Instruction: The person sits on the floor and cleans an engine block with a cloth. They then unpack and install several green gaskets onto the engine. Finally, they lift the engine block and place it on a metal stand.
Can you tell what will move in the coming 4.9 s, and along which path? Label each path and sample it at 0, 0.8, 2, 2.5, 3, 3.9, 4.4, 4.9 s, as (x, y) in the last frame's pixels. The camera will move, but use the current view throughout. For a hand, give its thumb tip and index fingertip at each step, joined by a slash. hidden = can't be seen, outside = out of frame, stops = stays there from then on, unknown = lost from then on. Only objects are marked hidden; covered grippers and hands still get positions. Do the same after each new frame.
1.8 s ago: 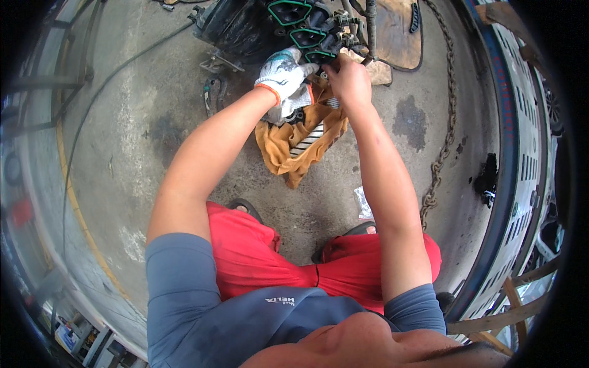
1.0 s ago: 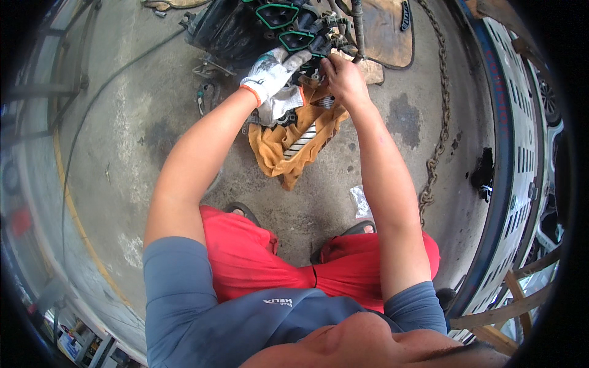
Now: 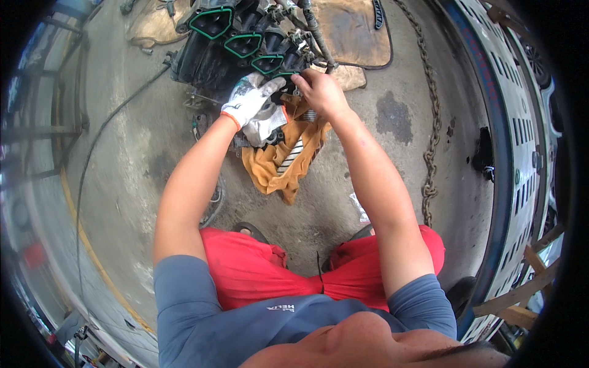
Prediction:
left hand: (280, 80)/(273, 83) (281, 84)/(273, 87) (282, 87)/(274, 85) (283, 80)/(275, 83) (273, 83)/(262, 72) (262, 60)/(258, 85) (263, 65)/(255, 85) (268, 78)/(262, 83)
right hand: (293, 77)/(302, 81) (297, 80)/(301, 80) (295, 77)/(300, 80) (295, 79)/(303, 82) (293, 78)/(302, 79) (281, 61)/(286, 63) (277, 58)/(285, 64) (279, 65)/(285, 62)

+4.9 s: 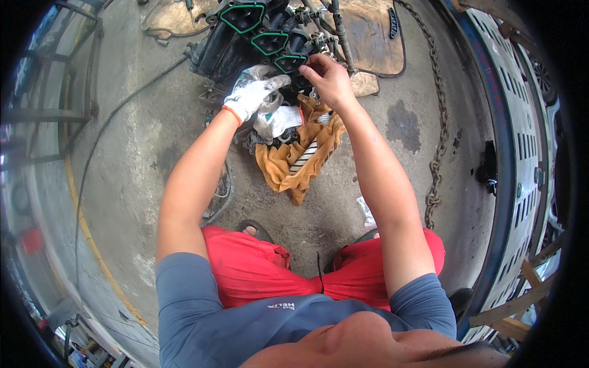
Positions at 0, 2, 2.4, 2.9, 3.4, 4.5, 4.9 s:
orange cloth with printed face: (296, 159) (309, 176) (356, 225) (304, 163) (298, 162) (286, 164) (281, 160)
white work glove with orange cuff: (278, 120) (234, 128) (241, 213) (259, 321) (269, 323) (273, 321) (273, 319)
left hand: (290, 77)/(283, 83) (246, 92)/(245, 91) (250, 263)/(240, 243) (338, 348)/(328, 330) (329, 360)/(320, 341) (336, 358)/(329, 337) (339, 359)/(332, 340)
right hand: (301, 66)/(307, 64) (348, 179)/(346, 173) (384, 202)/(348, 191) (305, 107)/(307, 92) (294, 97)/(310, 75) (272, 109)/(286, 74) (256, 81)/(282, 45)

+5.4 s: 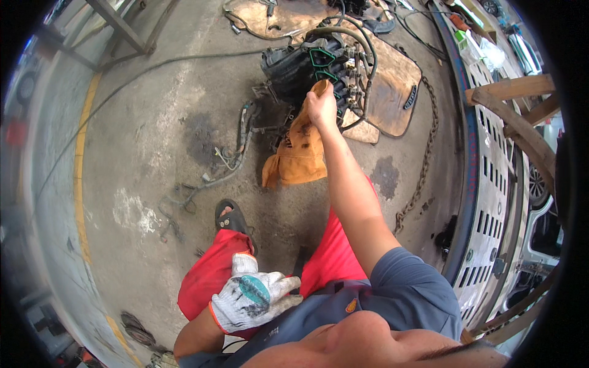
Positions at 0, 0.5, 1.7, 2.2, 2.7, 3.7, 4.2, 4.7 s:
orange cloth with printed face: (300, 149) (301, 143) (298, 138) (294, 148) (287, 225) (298, 211) stops
white work glove with orange cuff: (244, 264) (246, 264) (245, 262) (253, 261) (266, 257) (289, 250) (288, 206) (264, 225)
left hand: (296, 303)/(295, 284) (298, 303)/(296, 286) (299, 303)/(297, 284) (305, 295)/(299, 275) (290, 282)/(279, 272) (272, 256)/(272, 241) (287, 260)/(280, 238) (291, 256)/(282, 245)
right hand: (312, 93)/(327, 82) (318, 107)/(313, 96) (319, 90)/(324, 82) (298, 124)/(294, 117) (301, 230)/(304, 222) (292, 258)/(267, 237) (303, 202)/(296, 199) (286, 253)/(282, 238)

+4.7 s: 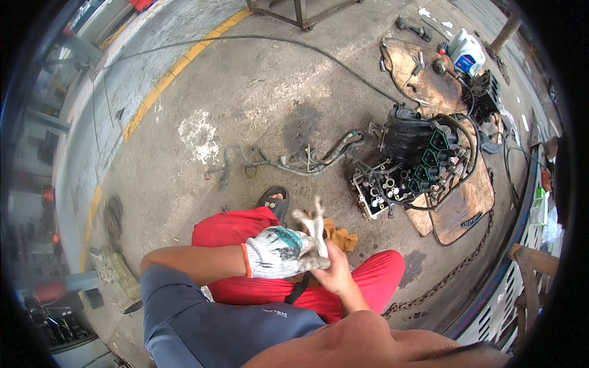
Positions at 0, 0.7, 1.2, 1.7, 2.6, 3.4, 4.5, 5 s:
white work glove with orange cuff: (314, 228) (316, 248) (302, 231) (345, 182) hidden hidden hidden hidden
left hand: (319, 266)/(315, 253) (312, 249)/(316, 241) (312, 267)/(307, 257) (341, 233)/(338, 226) outside/(396, 367) unknown
right hand: (309, 262)/(316, 249) (319, 258)/(320, 254) (296, 239)/(290, 224) (329, 184)/(328, 171) (409, 124)/(406, 85) unknown

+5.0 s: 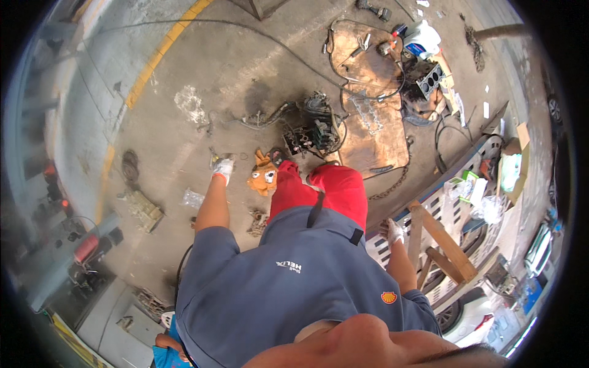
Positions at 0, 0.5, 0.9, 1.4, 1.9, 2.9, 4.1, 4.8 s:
left hand: (233, 155)/(230, 159) (269, 186)/(268, 188) (317, 209)/(311, 212) (327, 211)/(324, 212) (334, 204)/(332, 205) (320, 154)/(314, 145) (311, 151)/(298, 141) (302, 150)/(294, 144)
right hand: (386, 218)/(383, 221) (388, 159)/(390, 151) (348, 126)/(337, 121) (343, 117)/(342, 118) (345, 122)/(342, 119) (334, 120)/(327, 109) (324, 83)/(321, 87) (326, 89)/(317, 88)

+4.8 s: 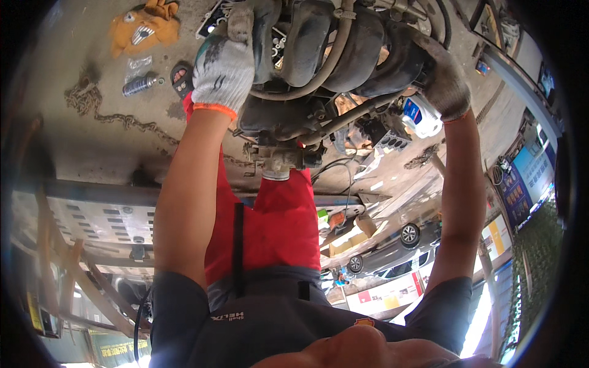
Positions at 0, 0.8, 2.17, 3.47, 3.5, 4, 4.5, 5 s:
black intake manifold with green gaskets: (322, 64) (314, 68) (289, 50) (304, 69) (303, 68) (297, 72) (295, 69) (311, 56)
left hand: (237, 47)/(235, 22) (241, 39)/(244, 23) (177, 20)/(183, 30) (235, 43)/(231, 39) (233, 44)/(230, 39) (226, 57)/(227, 42) (203, 60)/(222, 35) (271, 63)/(264, 42)
right hand: (421, 57)/(408, 32) (413, 66)/(401, 29) (364, 78)/(378, 56) (400, 61)/(383, 44) (400, 59)/(382, 43) (392, 42)/(373, 30) (388, 44)/(370, 32) (389, 52)/(373, 36)

